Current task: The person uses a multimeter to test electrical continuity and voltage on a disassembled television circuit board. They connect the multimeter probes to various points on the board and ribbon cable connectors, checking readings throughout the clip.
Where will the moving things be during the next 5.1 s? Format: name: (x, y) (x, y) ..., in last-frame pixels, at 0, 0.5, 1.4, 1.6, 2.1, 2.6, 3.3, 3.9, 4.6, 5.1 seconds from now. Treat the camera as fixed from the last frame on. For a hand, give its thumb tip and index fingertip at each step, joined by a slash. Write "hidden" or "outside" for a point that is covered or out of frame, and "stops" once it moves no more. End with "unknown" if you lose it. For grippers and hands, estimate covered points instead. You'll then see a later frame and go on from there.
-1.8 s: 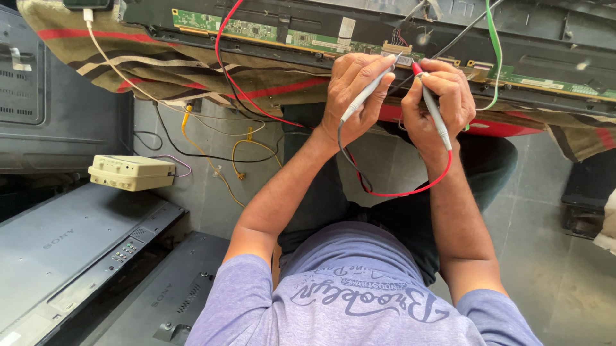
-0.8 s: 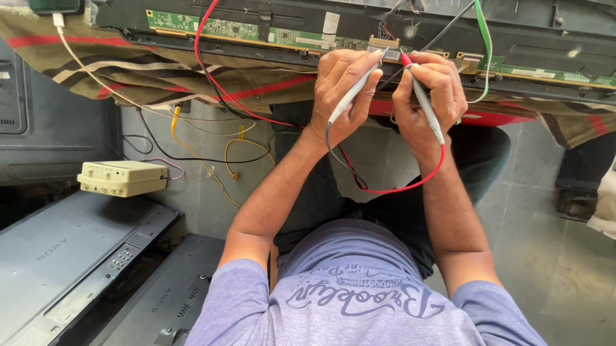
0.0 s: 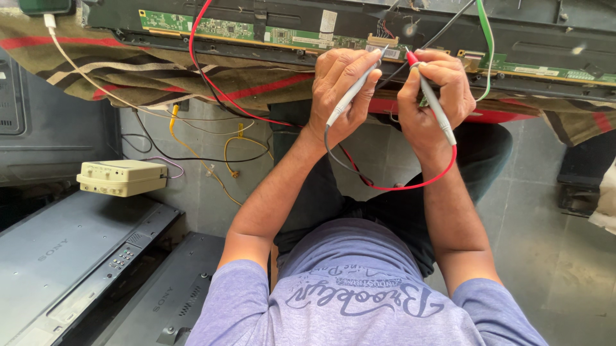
red-tipped multimeter probe with red lead: (434, 103) (434, 98) (433, 102) (432, 103) (429, 104) (429, 103) (440, 105) (590, 144) outside outside
black-tipped grey multimeter probe with lead: (352, 92) (353, 93) (353, 91) (353, 92) (351, 93) (352, 92) (355, 89) (342, 94) (326, 96) (318, 95)
left hand: (379, 73)/(377, 52) (380, 73)/(378, 53) (379, 72)/(377, 52) (380, 72)/(378, 53) (378, 73)/(377, 52) (380, 73)/(378, 52) (379, 72)/(378, 51) (371, 70)/(372, 54) (354, 77)/(347, 62) (341, 77)/(329, 63)
right hand: (411, 66)/(423, 69) (409, 65)/(420, 66) (410, 68)/(422, 69) (410, 68)/(420, 70) (407, 67)/(419, 69) (408, 66)/(419, 70) (417, 72)/(430, 72) (594, 111)/(597, 113) outside outside

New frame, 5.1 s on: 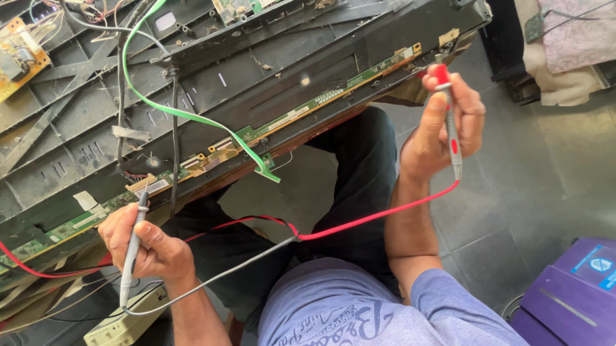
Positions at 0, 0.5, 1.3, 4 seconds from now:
red-tipped multimeter probe with red lead: (450, 125) (429, 132) (425, 129) hidden
black-tipped grey multimeter probe with lead: (133, 250) (129, 250) (128, 250) (146, 233)
left hand: (141, 222)/(131, 209) (138, 226)/(129, 210) (138, 226)/(129, 212) (152, 198)/(141, 190)
right hand: (439, 95)/(453, 79) (411, 97)/(416, 88) (402, 94)/(407, 84) (434, 57)/(429, 59)

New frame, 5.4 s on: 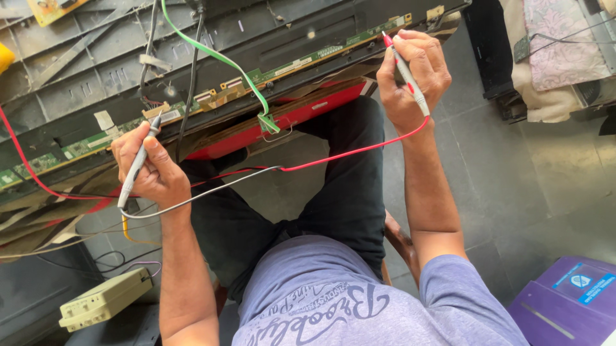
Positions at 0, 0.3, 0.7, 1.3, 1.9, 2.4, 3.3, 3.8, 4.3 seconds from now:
red-tipped multimeter probe with red lead: (408, 77) (408, 79) (409, 79) (412, 81) (412, 81) (418, 80) (416, 78) (432, 77) (444, 76)
black-tipped grey multimeter probe with lead: (138, 163) (136, 166) (134, 167) (134, 170) (135, 171) (135, 171) (137, 168) (151, 158) (153, 154)
right hand: (390, 49)/(394, 40) (391, 49)/(397, 39) (391, 49)/(400, 39) (394, 49)/(401, 38) (396, 49)/(403, 39) (402, 46)/(408, 38) (401, 43)/(406, 34) unknown

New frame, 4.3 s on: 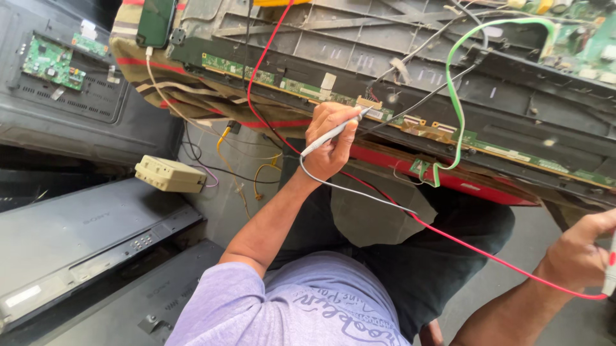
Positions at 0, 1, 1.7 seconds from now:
red-tipped multimeter probe with red lead: (611, 264) (453, 186) (368, 18)
black-tipped grey multimeter probe with lead: (330, 135) (369, 116) (362, 96)
yellow multimeter: (279, 2) (279, 2) outside
left hand: (355, 121)/(357, 110) (369, 128)/(363, 121) outside
right hand: outside/(607, 224) (418, 150)/(441, 113) (339, 10)/outside

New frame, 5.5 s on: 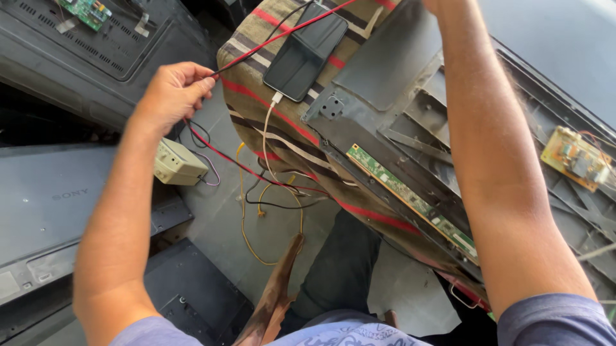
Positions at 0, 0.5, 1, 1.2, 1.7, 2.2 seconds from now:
green ribbon cable: outside outside outside outside (614, 337) (612, 330)
left hand: (215, 82)/(218, 78) (227, 93)/(227, 77) (352, 99)/(359, 84) (500, 180)/(510, 175) outside outside

